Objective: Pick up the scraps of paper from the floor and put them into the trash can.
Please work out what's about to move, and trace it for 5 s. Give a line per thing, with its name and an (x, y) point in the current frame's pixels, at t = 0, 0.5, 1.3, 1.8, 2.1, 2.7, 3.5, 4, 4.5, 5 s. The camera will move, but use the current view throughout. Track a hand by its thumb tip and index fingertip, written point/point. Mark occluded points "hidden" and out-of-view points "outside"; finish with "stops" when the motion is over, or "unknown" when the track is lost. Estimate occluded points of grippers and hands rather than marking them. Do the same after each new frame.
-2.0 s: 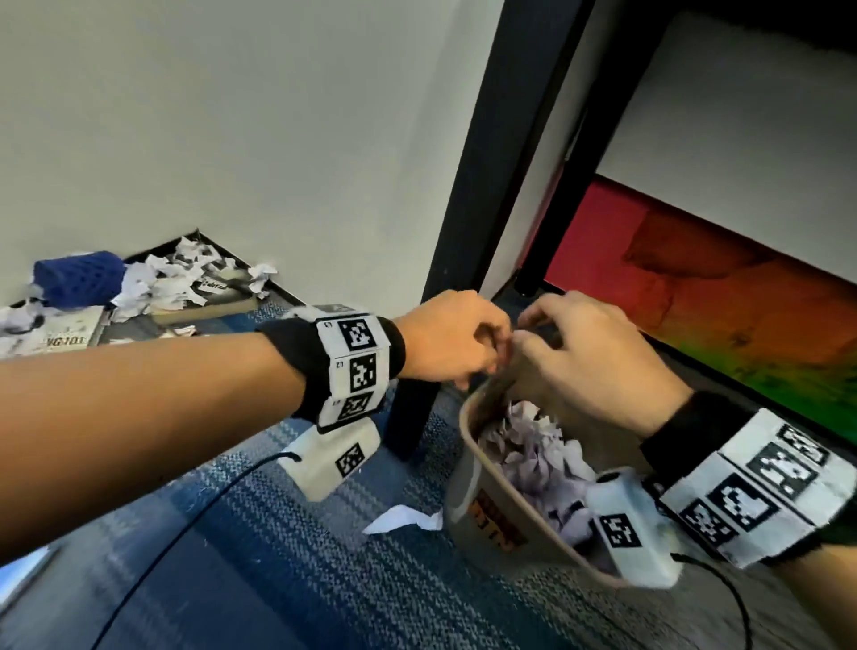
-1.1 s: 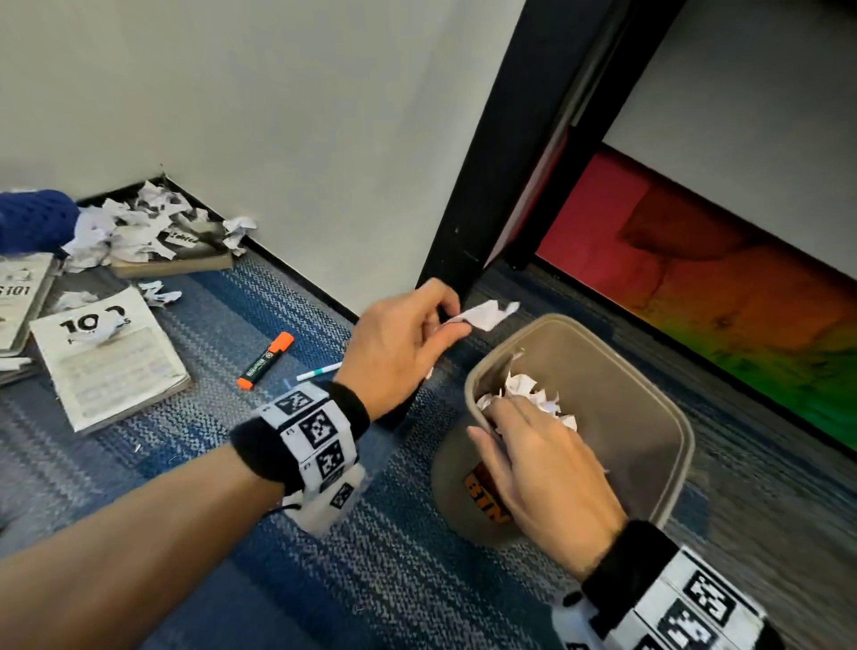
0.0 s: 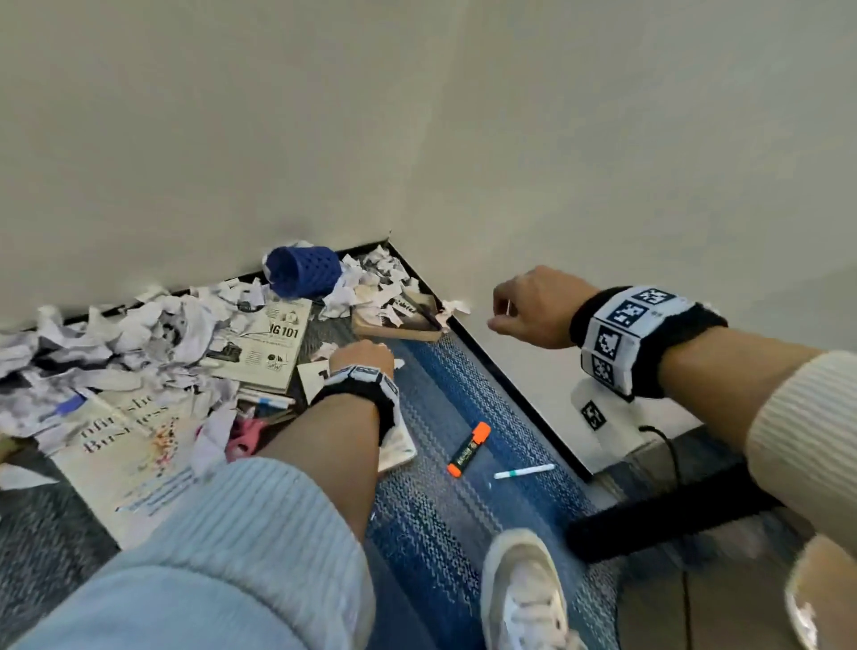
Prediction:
blue mesh pen holder: (303, 271) (303, 271) (303, 271) (303, 271) (303, 271) (303, 271) (309, 282) (307, 277) (293, 288) (285, 272)
bunch of white paper scraps: (395, 288) (395, 288) (395, 288) (372, 281) (363, 301) (417, 363) (403, 311) (402, 276) (373, 299) (389, 283)
bunch of white paper scraps: (345, 291) (345, 291) (345, 291) (345, 291) (330, 315) (338, 304) (353, 284) (353, 277) (346, 280) (357, 297)
left hand: (375, 368)/(373, 364) (355, 331)/(337, 323) (340, 374)/(339, 361) (363, 361)/(328, 348) (326, 328)/(323, 337) (328, 331)/(330, 312) (373, 297)/(346, 281) (362, 284)/(360, 289) (358, 292)/(363, 269) (358, 287)/(359, 289)
right hand: (488, 321)/(504, 322) (452, 310)/(445, 292) (386, 374)/(371, 352) (365, 303)/(384, 277) (361, 322)/(365, 310) (397, 354)/(407, 350) (385, 302)/(397, 293) (399, 266)/(404, 262) (376, 293)/(372, 273) (391, 271)/(399, 278)

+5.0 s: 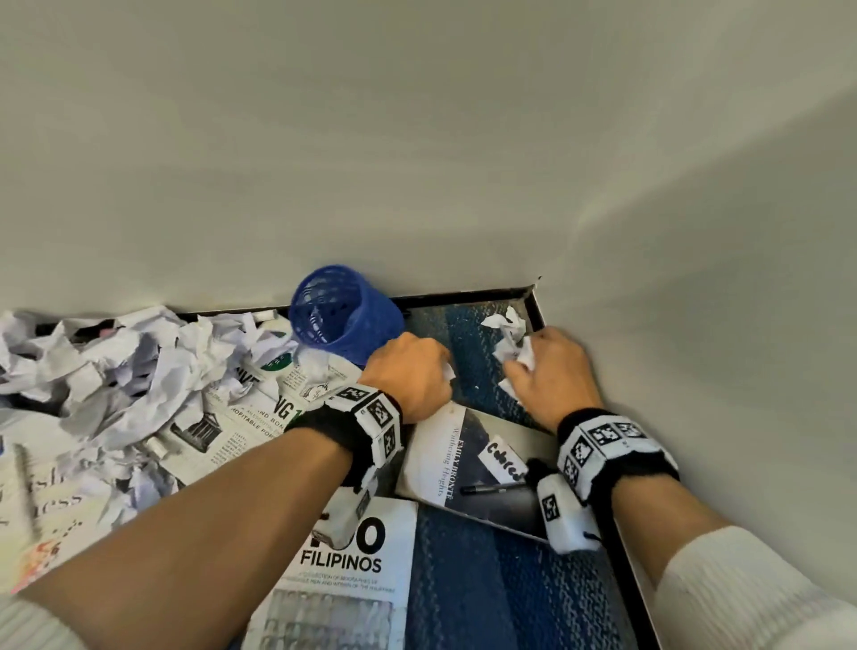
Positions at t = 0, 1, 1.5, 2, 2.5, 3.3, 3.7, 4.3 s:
blue mesh pen holder: (344, 314) (386, 314) stops
bunch of white paper scraps: (516, 348) (531, 408) outside hidden hidden hidden hidden hidden
bunch of white paper scraps: (447, 371) (436, 440) outside hidden hidden hidden hidden hidden
left hand: (436, 372)/(443, 370) (437, 444)/(399, 463) outside unknown
right hand: (508, 356)/(520, 368) (513, 422)/(516, 441) outside unknown

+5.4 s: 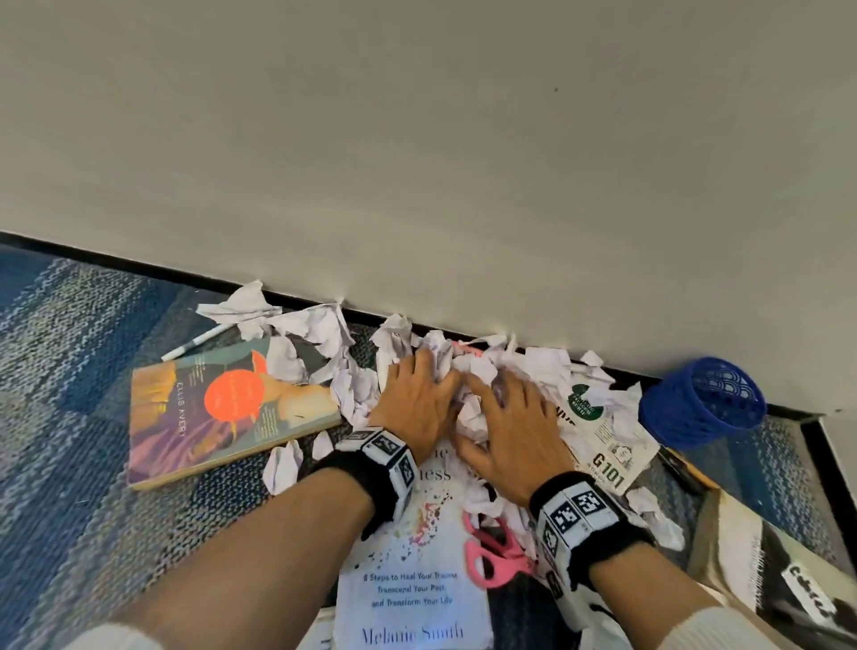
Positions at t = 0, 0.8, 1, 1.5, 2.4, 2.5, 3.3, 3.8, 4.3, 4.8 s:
bunch of crumpled paper scraps: (418, 351) (416, 337) (386, 340) (389, 408) (691, 524) outside hidden hidden hidden hidden
bunch of crumpled paper scraps: (482, 382) (522, 386) (472, 388) (448, 429) outside outside hidden hidden hidden hidden
left hand: (458, 393)/(452, 363) (462, 349)/(431, 363) (389, 351)/(382, 344) (406, 433)/(378, 396) (704, 554)/(654, 510) outside unknown
right hand: (452, 430)/(470, 374) (501, 387)/(518, 424) (443, 387)/(463, 405) (400, 462)/(439, 445) (846, 608)/outside outside unknown

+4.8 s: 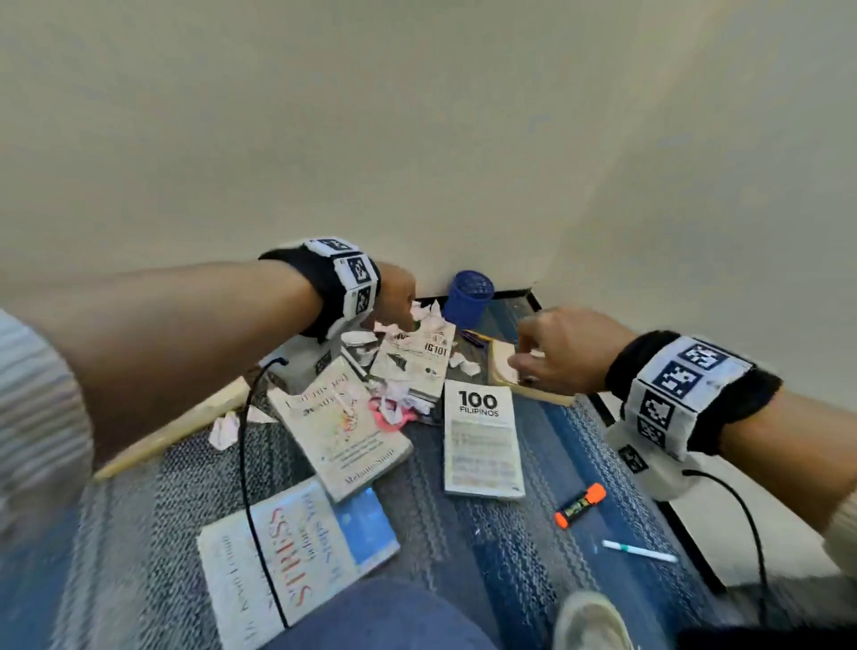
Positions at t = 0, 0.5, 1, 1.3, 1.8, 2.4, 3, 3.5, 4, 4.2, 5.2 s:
handful of torn paper scraps: (395, 399) (395, 388) (443, 372) (462, 354) (457, 343) (377, 332) (434, 316) (469, 319) (464, 338) (465, 332) (412, 374)
handful of torn paper scraps: hidden (347, 383) (386, 368) (406, 360) (391, 342) (339, 311) (378, 323) (346, 317) (345, 327) (343, 328) hidden
left hand: (414, 326)/(395, 324) (327, 389)/(312, 382) (404, 402)/(400, 392) (413, 364)/(401, 345) (395, 369)/(394, 358) (364, 337)/(355, 321) (389, 340)/(378, 338) (364, 334)/(358, 325) (373, 347)/(377, 326) (368, 341)/(374, 321) (372, 365)/(357, 372)
right hand: (509, 358)/(528, 355) (413, 405)/(408, 382) (456, 374)/(460, 379) (459, 355)/(470, 348) (454, 346)/(463, 342) (381, 344)/(375, 331) (425, 322)/(446, 321) (464, 325)/(469, 328) (456, 347)/(459, 338) (463, 345)/(470, 340) (393, 390)/(413, 364)

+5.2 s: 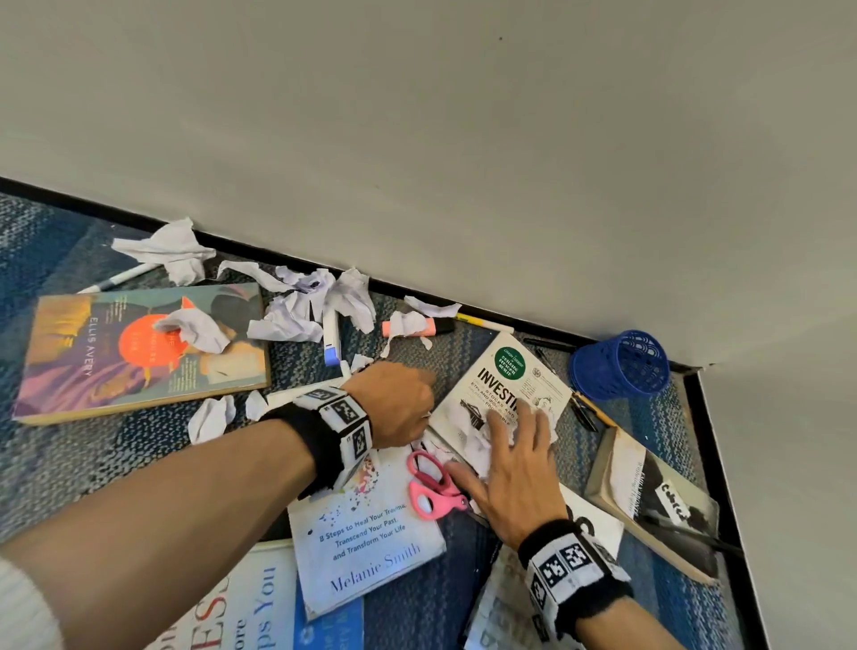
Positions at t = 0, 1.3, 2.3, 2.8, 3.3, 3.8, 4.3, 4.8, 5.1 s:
pink scissors: (438, 488) (438, 488) (438, 488) (434, 468) (445, 461) (558, 407) stops
handful of torn paper scraps: (485, 442) (568, 416) (512, 437) (463, 488) (478, 510) (470, 484) (485, 379) (391, 331) (442, 313)
handful of torn paper scraps: hidden (430, 393) (397, 430) hidden hidden hidden (341, 314) (360, 301) (374, 299)
left hand: (435, 408)/(412, 404) (425, 383)/(413, 390) (392, 399)/(401, 384) (411, 443)/(402, 428) (404, 422)/(410, 407) (433, 445)/(423, 431) (345, 340)/(337, 338) (363, 312)/(348, 271) (359, 302)/(363, 294)
right hand: (450, 456)/(491, 419) (565, 424)/(569, 440) (507, 440)/(509, 428) (423, 498)/(457, 473) (461, 505)/(472, 506) (452, 482)/(459, 450) (476, 388)/(472, 364) (389, 327)/(389, 315) (442, 321)/(445, 321)

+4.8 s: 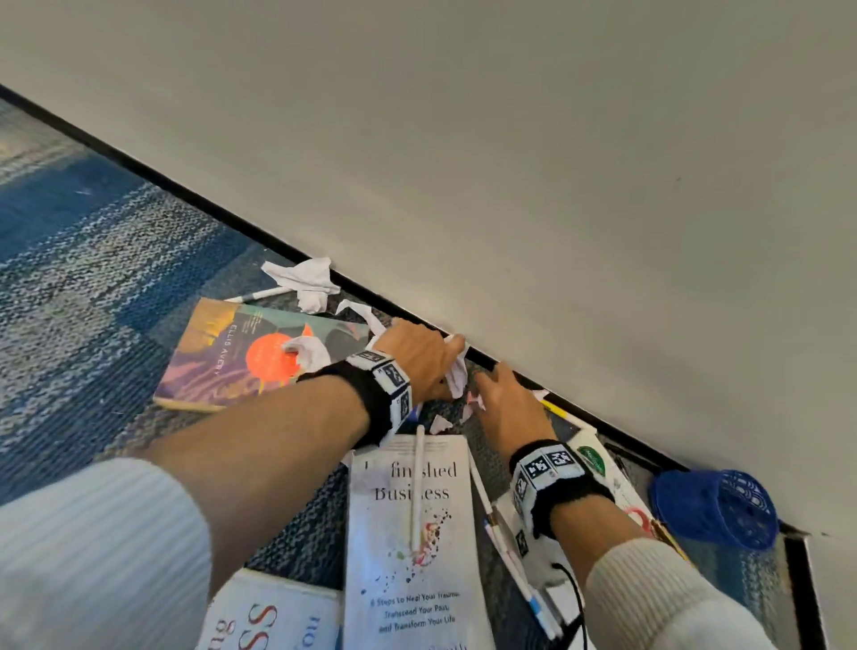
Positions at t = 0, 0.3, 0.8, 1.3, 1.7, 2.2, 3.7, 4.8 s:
handful of torn paper scraps: (477, 401) (532, 397) (509, 384) (464, 410) (436, 429) (424, 432) (456, 385) (474, 423)
handful of torn paper scraps: (454, 365) (465, 365) (434, 349) (363, 370) (316, 369) (316, 369) (337, 365) (372, 372)
white marker with blue cap: (425, 398) (425, 398) (425, 398) (425, 398) (425, 398) (425, 398) (427, 393) (439, 368)
pink highlighter: (498, 402) (498, 402) (487, 389) (480, 386) stops
left hand: (459, 378)/(453, 335) (454, 366)/(458, 358) (421, 343)/(415, 346) (390, 315)/(362, 342) (295, 425)/(319, 409) (327, 448)/(346, 433) (286, 361)/(305, 315) (355, 389)/(337, 392)
right hand: (476, 397)/(478, 384) (529, 405)/(533, 405) (510, 383)/(517, 383) (454, 404)/(459, 396) (438, 420)/(449, 425) (416, 428)/(425, 425) (451, 377)/(460, 373) (467, 414)/(475, 400)

